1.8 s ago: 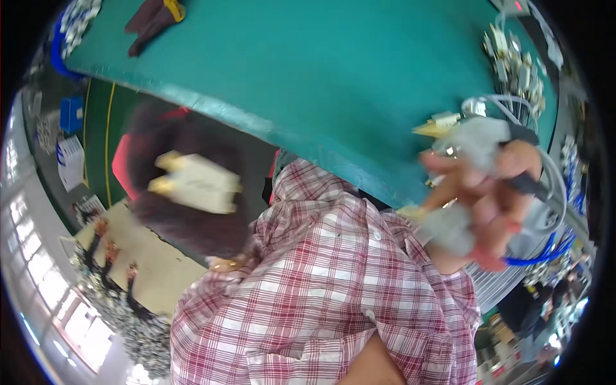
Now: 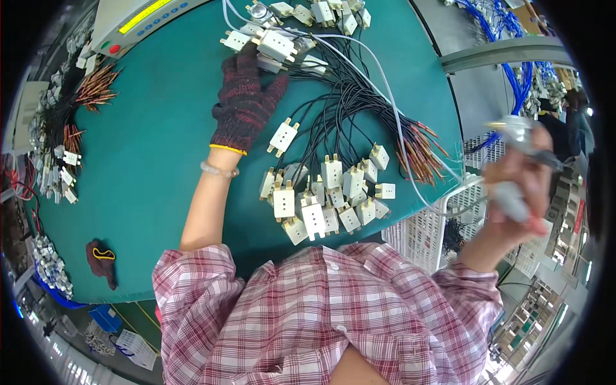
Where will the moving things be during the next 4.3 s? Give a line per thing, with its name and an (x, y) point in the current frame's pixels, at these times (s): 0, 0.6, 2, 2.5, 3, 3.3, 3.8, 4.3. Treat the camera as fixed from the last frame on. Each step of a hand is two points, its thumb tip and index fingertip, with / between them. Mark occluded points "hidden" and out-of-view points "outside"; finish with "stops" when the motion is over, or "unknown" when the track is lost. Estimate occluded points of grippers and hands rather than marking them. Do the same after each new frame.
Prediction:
black-handled test clip: (525, 140) (291, 91) (287, 94) (364, 50) (302, 81) (307, 84) (299, 83) (299, 85)
red-handled test clip: (518, 209) (295, 153) (313, 140) (365, 92) (319, 135) (323, 130) (317, 126) (317, 127)
white thermostat with black lead: (269, 64) (267, 111) (286, 130) (294, 175) stops
left hand: (280, 84)/(253, 51) (261, 112)/(267, 94) (271, 126)/(276, 113) (264, 103)/(256, 73) (274, 115)/(277, 92) (276, 117)/(284, 100) (273, 122)/(280, 104) (274, 124)/(281, 105)
right hand: (548, 185)/(547, 139) (297, 124)/(285, 104) (306, 119)/(296, 108) (363, 68)/(363, 42) (322, 120)/(294, 93) (324, 116)/(301, 92) (321, 110)/(305, 110) (315, 109)/(293, 101)

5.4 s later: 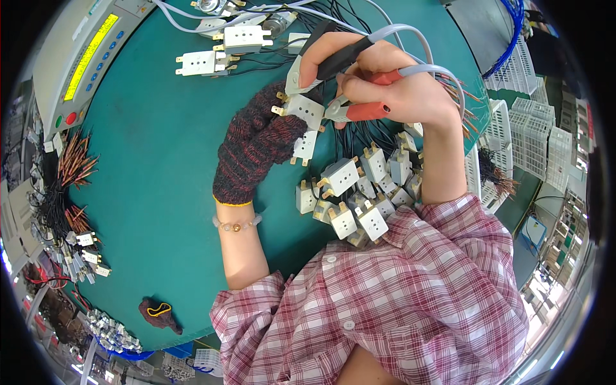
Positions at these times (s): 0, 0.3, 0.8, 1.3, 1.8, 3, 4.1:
black-handled test clip: (314, 64) (317, 63) (305, 73) (311, 61) (309, 61) (306, 61) (378, 9)
left hand: (293, 117)/(290, 91) (295, 118)/(291, 91) (286, 115)/(282, 90) (282, 114)/(282, 88) (284, 116)/(280, 92) (274, 117)/(271, 95) (129, 263)/(127, 251)
right hand: (350, 89)/(320, 89) (350, 88)/(320, 86) (343, 96)/(314, 98) (349, 90)/(327, 90) (352, 87)/(334, 88) (344, 92)/(315, 89) (371, 22)/(371, 7)

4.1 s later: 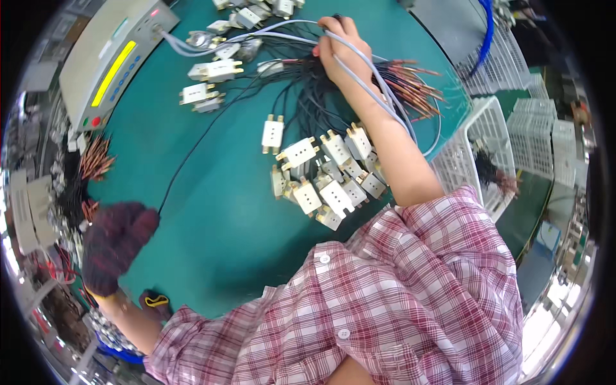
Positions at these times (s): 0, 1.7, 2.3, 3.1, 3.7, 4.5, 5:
black-handled test clip: (332, 24) hidden (504, 365) (579, 191) (472, 135) (484, 87) (562, 125)
red-handled test clip: hidden outside (493, 77) (576, 234) (472, 158) (490, 108) (573, 152)
left hand: (128, 221)/(129, 216) (246, 282)/(238, 260) (226, 94)/(214, 78) (246, 70)/(237, 50) (362, 44)/(362, 44) (418, 24)/(417, 23) (470, 30)/(470, 23)
right hand: (328, 36)/(325, 23) outside (512, 354)/(503, 350) (581, 212)/(580, 191) (472, 148)/(471, 140) (486, 96)/(479, 90) (578, 141)/(568, 140)

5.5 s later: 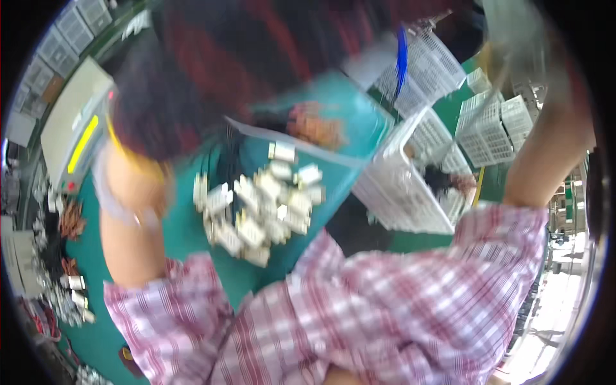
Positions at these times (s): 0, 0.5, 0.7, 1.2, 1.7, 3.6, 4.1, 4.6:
black-handled test clip: (349, 67) (233, 76) (197, 86) (173, 155) (144, 161) (132, 140) (149, 178) (152, 189)
red-handled test clip: (367, 88) (253, 103) (219, 113) (199, 162) (172, 157) (150, 148) (178, 175) (176, 187)
white thermostat with black lead: (147, 183) (147, 183) (148, 180) (166, 196) (167, 190) (168, 222) stops
white thermostat with black lead: (138, 170) (138, 170) (138, 170) (138, 170) (138, 170) (141, 180) (166, 200) (166, 208)
left hand: (220, 67)/(222, 24) (223, 151)/(225, 125) (162, 185)/(145, 165) (171, 206)/(152, 190) (156, 200)/(161, 183) (148, 193)/(136, 172) (180, 216)/(163, 194) (188, 224)/(164, 201)

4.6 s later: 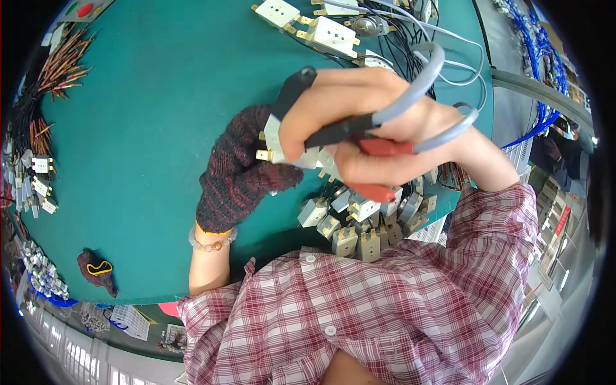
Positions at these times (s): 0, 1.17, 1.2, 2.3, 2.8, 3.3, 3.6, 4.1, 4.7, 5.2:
black-handled test clip: (298, 125) (300, 74) (299, 78) (464, 28) (434, 56) (371, 87) (368, 98) (466, 60) (462, 59) (433, 58)
red-handled test clip: (358, 183) (372, 139) (368, 142) (484, 106) (460, 138) (410, 151) (406, 160) (485, 143) (472, 111) (454, 119)
white thermostat with black lead: (289, 154) (270, 207) stops
white thermostat with black lead: (277, 12) (289, 133) (293, 138) (330, 229) (277, 231) stops
white thermostat with black lead: (332, 36) (332, 36) (332, 36) (332, 36) (352, 106) (341, 131) (341, 134) (373, 214) (288, 192) (288, 192)
white thermostat with black lead: (379, 68) (379, 68) (379, 68) (379, 68) (379, 68) (379, 68) (379, 68) (379, 68) (378, 92) (345, 96)
left hand: (297, 185)/(274, 116) (287, 150)/(275, 88) (290, 156)/(279, 94) (301, 273)/(317, 229) (350, 133)/(354, 71) (338, 160)/(334, 93) (338, 160)/(335, 96) (343, 205)/(364, 161) (360, 107)/(370, 73) (336, 124)/(332, 66)
right hand: (354, 142)/(310, 155) (351, 102)/(311, 88) (346, 106)/(307, 96) (475, 77)/(467, 44) (454, 107)/(433, 75) (411, 119)/(377, 110) (409, 133)/(371, 126) (461, 119)/(448, 93) (470, 94)/(473, 85) (449, 88)/(430, 75)

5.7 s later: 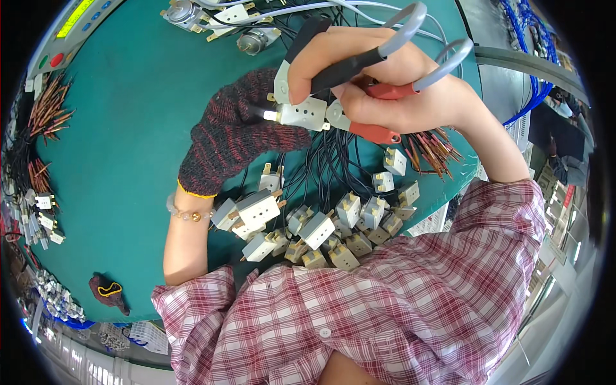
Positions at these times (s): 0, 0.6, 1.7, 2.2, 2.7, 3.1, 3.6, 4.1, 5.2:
black-handled test clip: (308, 72) (302, 94) outside (192, 31) (161, 62) (153, 72) (148, 81) (156, 77) (151, 80)
red-handled test clip: (358, 125) (351, 146) (397, 41) (271, 82) (226, 82) (212, 110) (207, 120) (210, 122) (225, 110)
white thermostat with black lead: (302, 114) (296, 117) (299, 161) stops
white thermostat with black lead: (258, 39) (258, 39) (192, 76) (183, 84) (204, 90) (203, 91) (203, 100) (207, 102) (212, 92)
left hand: (297, 144)/(293, 82) (303, 148)/(291, 81) (180, 93)/(174, 58) (173, 103)/(176, 66) (192, 109)/(182, 88) (205, 117)/(188, 91) (196, 124)/(179, 108) (178, 183)/(156, 168) (198, 113)/(193, 91)
right hand: (350, 96)/(312, 101) (354, 110)/(310, 115) (395, 23)/outside (264, 49)/(204, 32) (197, 65)/(162, 70) (180, 90)/(175, 90) (182, 94)/(174, 97) (176, 106)/(167, 101) (194, 79)/(159, 75)

